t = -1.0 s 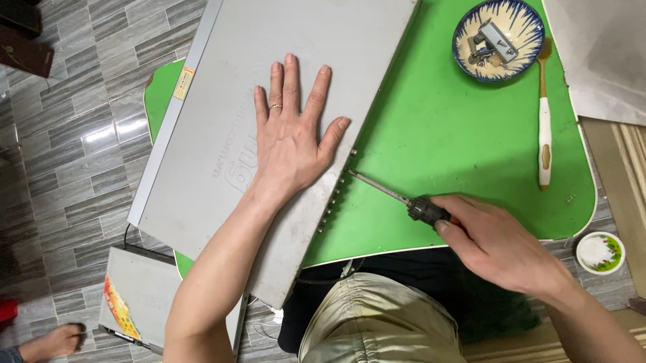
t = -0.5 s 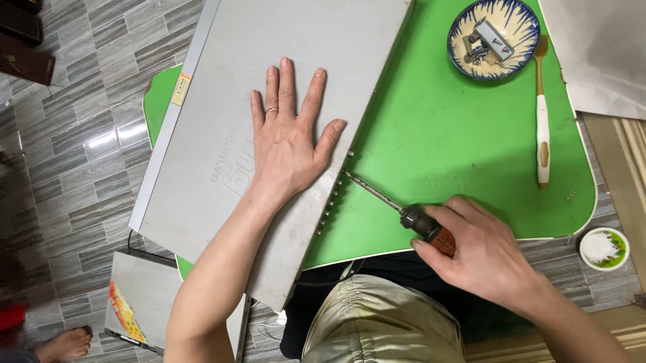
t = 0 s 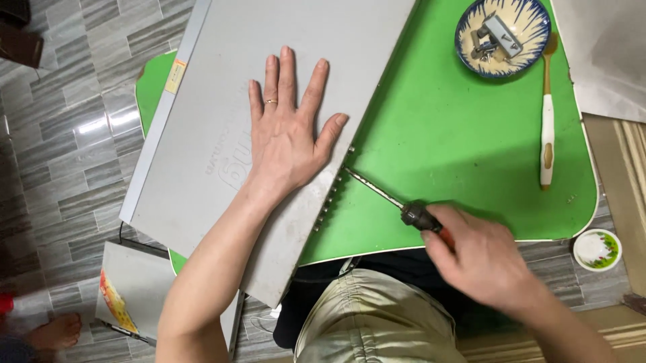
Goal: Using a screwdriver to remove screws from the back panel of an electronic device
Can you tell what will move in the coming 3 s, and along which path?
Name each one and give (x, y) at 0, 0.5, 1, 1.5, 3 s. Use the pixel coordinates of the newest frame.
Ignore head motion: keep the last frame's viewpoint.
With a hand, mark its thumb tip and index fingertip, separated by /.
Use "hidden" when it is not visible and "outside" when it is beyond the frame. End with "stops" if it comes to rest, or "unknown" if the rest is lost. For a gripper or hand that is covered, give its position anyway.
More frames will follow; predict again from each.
screwdriver with black and orange handle: (413, 214) (410, 217) (420, 199) (421, 202) (415, 212)
right hand: (431, 235)/(431, 223) (425, 239)/(425, 221) (428, 216)/(440, 193) (444, 230)/(459, 203) (434, 239)/(439, 209)

